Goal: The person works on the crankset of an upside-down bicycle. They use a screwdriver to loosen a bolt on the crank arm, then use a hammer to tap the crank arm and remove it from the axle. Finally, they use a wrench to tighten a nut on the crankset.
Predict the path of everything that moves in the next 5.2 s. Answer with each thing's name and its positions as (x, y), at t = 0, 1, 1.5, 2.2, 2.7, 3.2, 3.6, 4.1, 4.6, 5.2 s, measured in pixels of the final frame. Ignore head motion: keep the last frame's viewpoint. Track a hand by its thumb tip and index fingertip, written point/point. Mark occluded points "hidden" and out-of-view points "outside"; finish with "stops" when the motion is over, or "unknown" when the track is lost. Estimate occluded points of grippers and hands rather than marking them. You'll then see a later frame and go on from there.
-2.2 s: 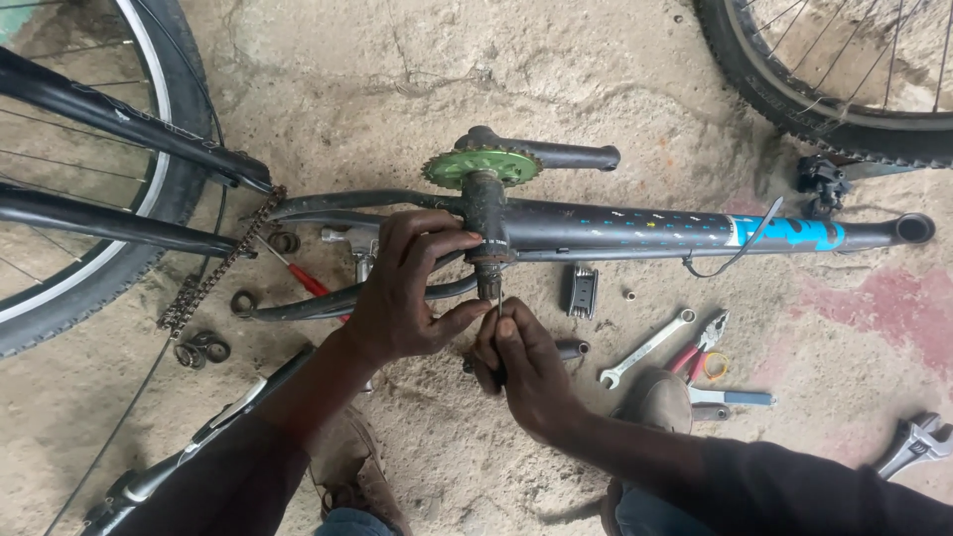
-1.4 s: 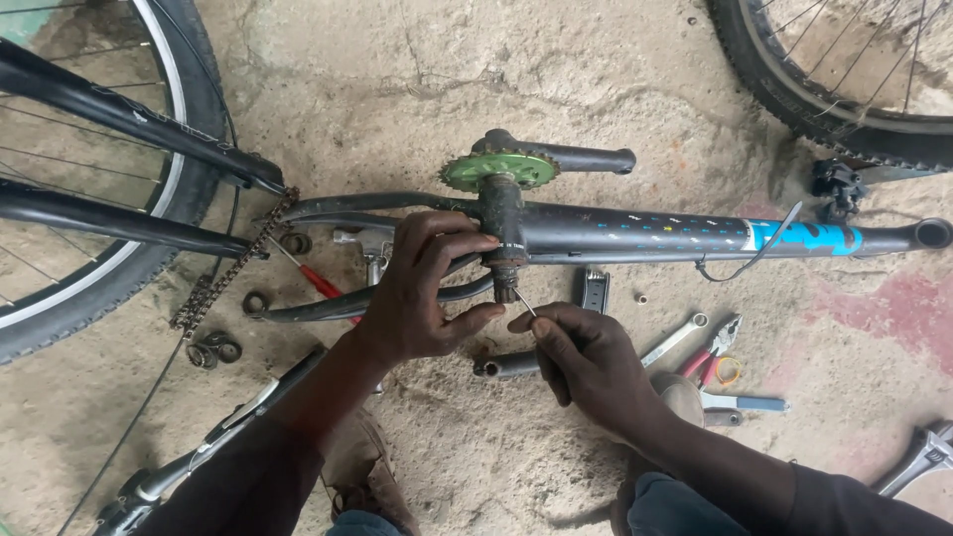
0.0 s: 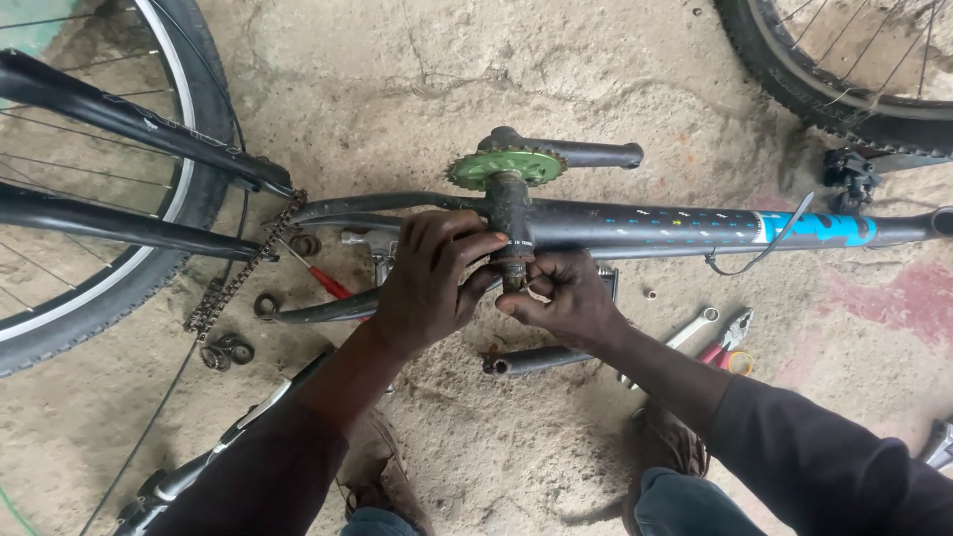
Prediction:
black-handled screwdriver: hidden (550, 362) (535, 321) (569, 348) (588, 308) (642, 285) (619, 279) (618, 276) (589, 250) (592, 244)
left hand: (502, 267)/(504, 238) (495, 281)/(501, 244) (503, 313)/(508, 287) (502, 311)/(495, 302) (481, 299)/(485, 293) (505, 310)/(505, 283) (508, 311)/(520, 290) (506, 309)/(520, 290) (477, 305)/(444, 235) (471, 272)/(445, 247)
right hand: (497, 309)/(550, 302) (496, 324)/(545, 314) (495, 352)/(528, 354) (508, 308)/(514, 293) (553, 319)/(577, 281) (622, 296)/(629, 277) (609, 281)/(610, 275) (608, 275)/(598, 273) (620, 228)/(584, 252) (619, 226)/(586, 255)

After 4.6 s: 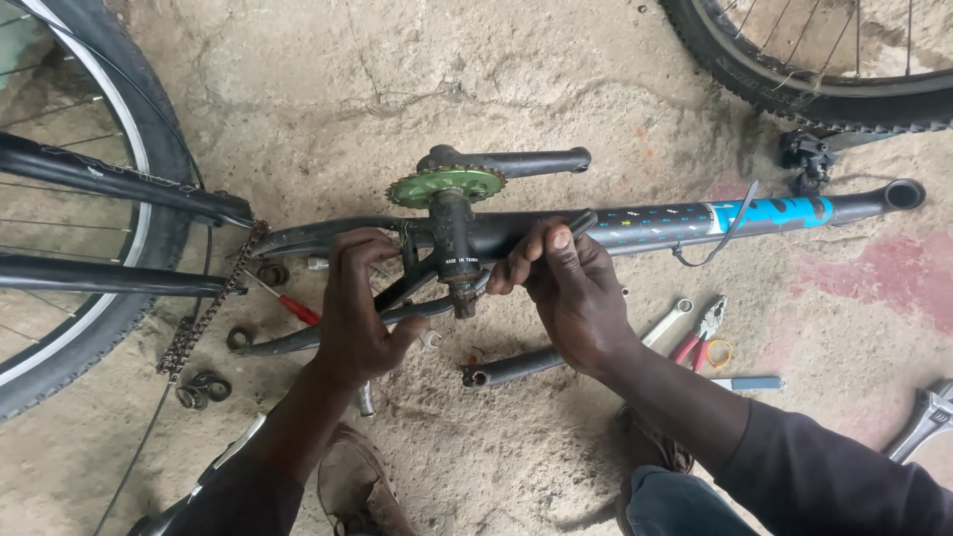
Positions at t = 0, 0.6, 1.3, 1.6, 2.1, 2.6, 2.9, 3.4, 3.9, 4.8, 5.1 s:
black-handled screwdriver: (536, 253) (538, 247) (546, 244) (550, 252) (540, 245) (519, 229) (527, 239) (516, 241) (446, 233) (391, 253) (410, 224)
grey bicycle frame with green chainring: (514, 234) (517, 230) (515, 228) (515, 229) (511, 231) (495, 227) (503, 227) (511, 228) (476, 232) (571, 231) (610, 229)
left hand: (432, 319)/(397, 250) (432, 284)/(405, 261) stops
right hand: (564, 229)/(532, 256) (562, 227)/(534, 258) (576, 228)/(538, 250) (578, 236)/(539, 258) (562, 223)/(533, 253) (529, 208)/(515, 247) (545, 210)/(519, 246) (524, 227)/(508, 216) (474, 190)/(429, 242) (375, 208)/(382, 262) (407, 174)/(393, 233)

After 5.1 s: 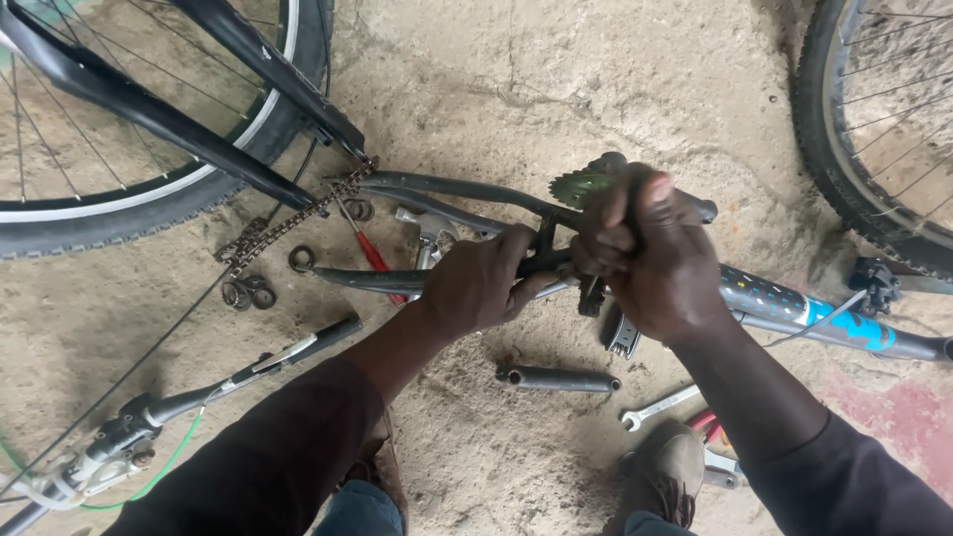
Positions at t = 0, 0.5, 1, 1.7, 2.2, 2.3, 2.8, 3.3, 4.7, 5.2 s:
black-handled screwdriver: (631, 220) (634, 254) (588, 238) (601, 242) (673, 272) (679, 286) (676, 256) (627, 246) stops
grey bicycle frame with green chainring: (730, 292) (725, 292) (695, 279) (701, 282) (624, 241) (631, 246) (601, 244) (599, 254) (586, 252) (596, 256)
right hand: (656, 175)/(607, 222) (669, 229)/(612, 276) (604, 193)/(583, 259) (640, 188)/(597, 250) (785, 249)/(699, 298) (780, 251)/(708, 311) (749, 204)/(694, 245) (671, 166)/(629, 210) (671, 156)/(635, 201) (635, 199)/(628, 199)

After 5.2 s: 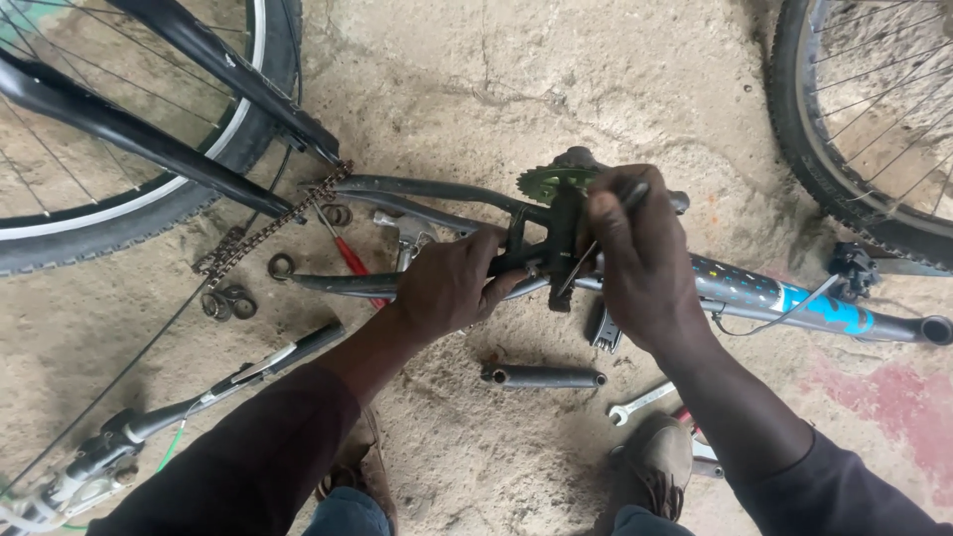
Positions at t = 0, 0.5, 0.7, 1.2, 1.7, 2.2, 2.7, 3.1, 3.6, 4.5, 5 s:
black-handled screwdriver: (599, 238) (568, 230) (568, 231) (571, 232) (589, 234) (563, 227) (560, 222) (573, 333) (641, 327) (614, 228) (570, 226)
grey bicycle frame with green chainring: (573, 250) (547, 252) (548, 250) (547, 250) (564, 240) (542, 245) (539, 246) (617, 250) (628, 253) (586, 250) (554, 252)
right hand: (602, 191)/(597, 192) (537, 214)/(576, 160) (550, 216)/(584, 163) (556, 221)/(583, 171) (574, 221)/(617, 173) (549, 214)/(572, 163) (547, 217)/(569, 165) (525, 308)/(549, 307) (619, 335)/(663, 312) (623, 208)/(643, 171) (531, 205)/(565, 161)

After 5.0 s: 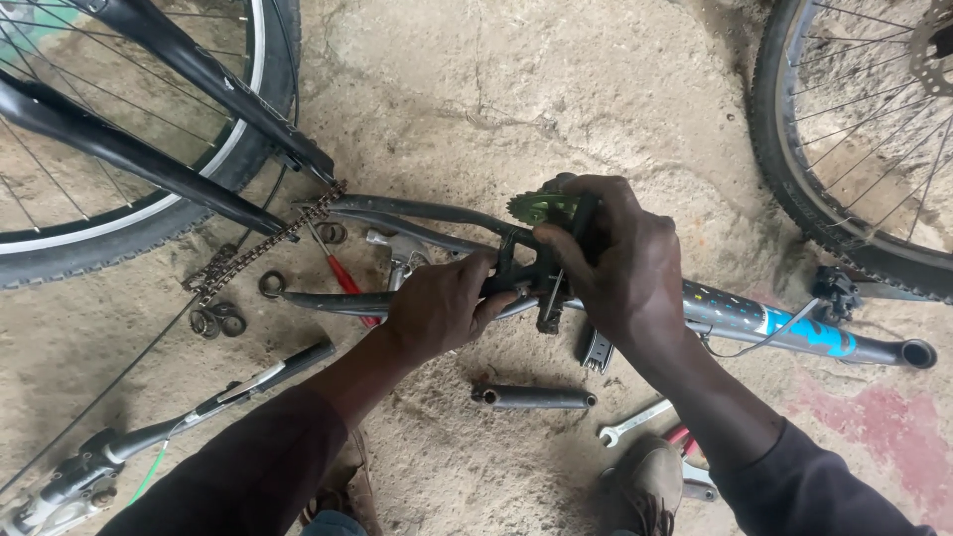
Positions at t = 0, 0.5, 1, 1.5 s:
black-handled screwdriver: (570, 250) (572, 255) (555, 256) (537, 392)
grey bicycle frame with green chainring: (551, 272) (541, 273) (673, 298) (616, 282)
right hand: (531, 229)/(565, 187) (538, 236)/(584, 194) (540, 240)/(562, 197) (513, 423)/(502, 409)

